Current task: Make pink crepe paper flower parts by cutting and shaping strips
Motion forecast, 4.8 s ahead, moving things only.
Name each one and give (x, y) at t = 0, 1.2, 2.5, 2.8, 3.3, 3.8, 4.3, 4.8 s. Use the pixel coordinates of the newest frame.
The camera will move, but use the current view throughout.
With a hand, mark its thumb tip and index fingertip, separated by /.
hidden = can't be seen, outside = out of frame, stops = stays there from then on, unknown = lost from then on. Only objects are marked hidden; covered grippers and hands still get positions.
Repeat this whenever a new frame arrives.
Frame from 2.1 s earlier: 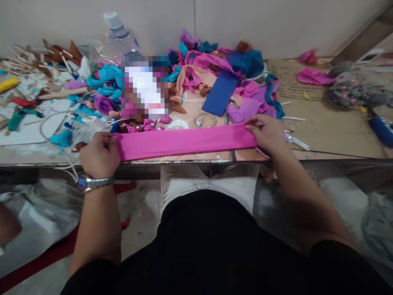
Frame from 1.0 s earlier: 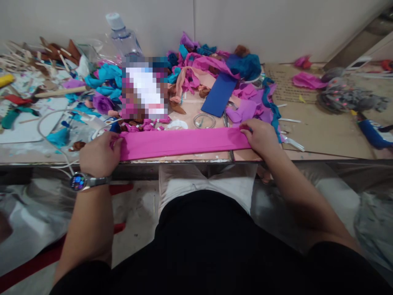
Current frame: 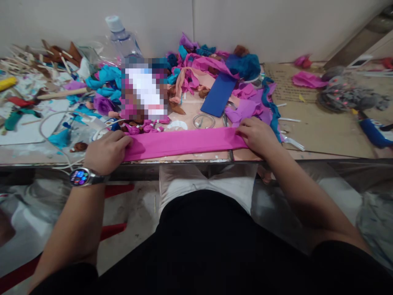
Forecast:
left hand: (126, 143)/(129, 143) (173, 168)/(170, 147) (175, 169)/(170, 147) (195, 173)/(192, 150) (201, 173)/(198, 150) stops
right hand: (239, 133)/(236, 133) (183, 170)/(177, 153) (198, 173)/(199, 153) (198, 173)/(199, 153) (213, 169)/(214, 150) (225, 166)/(222, 149) (228, 165)/(229, 146) (230, 165)/(231, 146)

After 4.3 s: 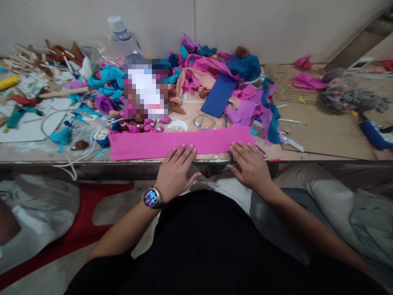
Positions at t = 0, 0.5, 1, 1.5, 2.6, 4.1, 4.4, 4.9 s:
left hand: (200, 173)/(198, 150) (200, 172)/(198, 149) (198, 172)/(197, 149) (172, 170)/(170, 150) (136, 157)/(131, 149) (171, 167)/(169, 152) (170, 166)/(169, 152) (182, 164)/(180, 147)
right hand: (228, 166)/(229, 146) (230, 165)/(231, 147) (241, 164)/(243, 146) (245, 162)/(246, 147) (245, 162)/(247, 147) (221, 153)/(215, 147) (245, 149)/(235, 138) (246, 144)/(241, 142)

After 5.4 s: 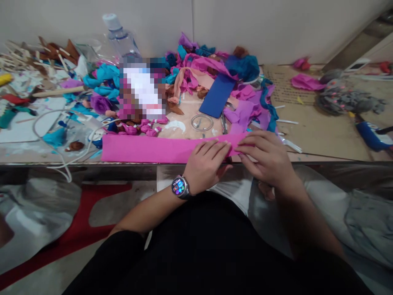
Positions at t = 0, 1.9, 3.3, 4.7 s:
long pink crepe paper strip: (176, 151) (236, 107) (217, 124) (218, 126)
small pink-handled snips: (256, 145) (256, 145) (256, 145) (236, 179)
left hand: (230, 166)/(233, 147) (162, 170)/(163, 184) (198, 185)/(204, 181) (221, 191)/(220, 189)
right hand: (241, 154)/(235, 152) (279, 28)/(290, 32) (245, 109)/(248, 109) (224, 178)/(230, 178)

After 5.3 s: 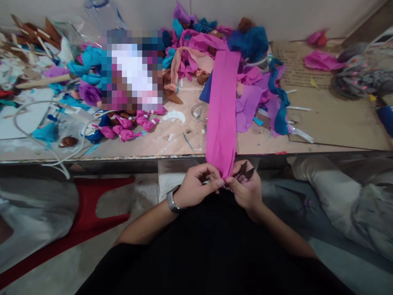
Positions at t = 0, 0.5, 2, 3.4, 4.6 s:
small pink-handled snips: (244, 175) (261, 176) (256, 213) (238, 201) (237, 199)
left hand: (226, 184)/(218, 181) (195, 173)/(190, 178) (215, 162)/(219, 154) (222, 168)/(222, 163) (221, 168)/(223, 165)
right hand: (221, 179)/(234, 173) (244, 172)/(251, 171) (264, 206)/(240, 195) (237, 195)/(228, 195) (235, 193)/(228, 194)

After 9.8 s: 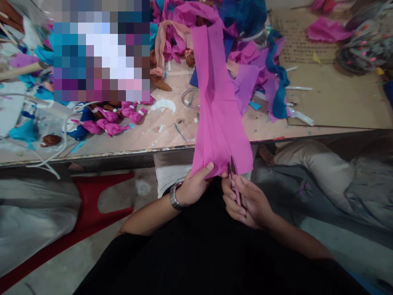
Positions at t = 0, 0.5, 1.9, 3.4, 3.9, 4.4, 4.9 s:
long pink crepe paper strip: (218, 102) (220, 101) (221, 99) (224, 101) (214, 117) (207, 121) (211, 118)
small pink-handled snips: (236, 184) (236, 180) (256, 172) (256, 174) (258, 155) (220, 156) (222, 162)
left hand: (214, 161)/(222, 160) (201, 153)/(215, 146) (231, 160)/(245, 148) (233, 164)/(223, 169) (199, 184)/(193, 189) (189, 182)/(186, 190) (181, 174)/(186, 172)
right hand: (234, 177)/(225, 179) (232, 177)/(226, 181) (233, 170)/(241, 164) (252, 160)/(252, 174) (236, 153)/(232, 143) (217, 153)/(202, 145) (228, 157)/(216, 156)

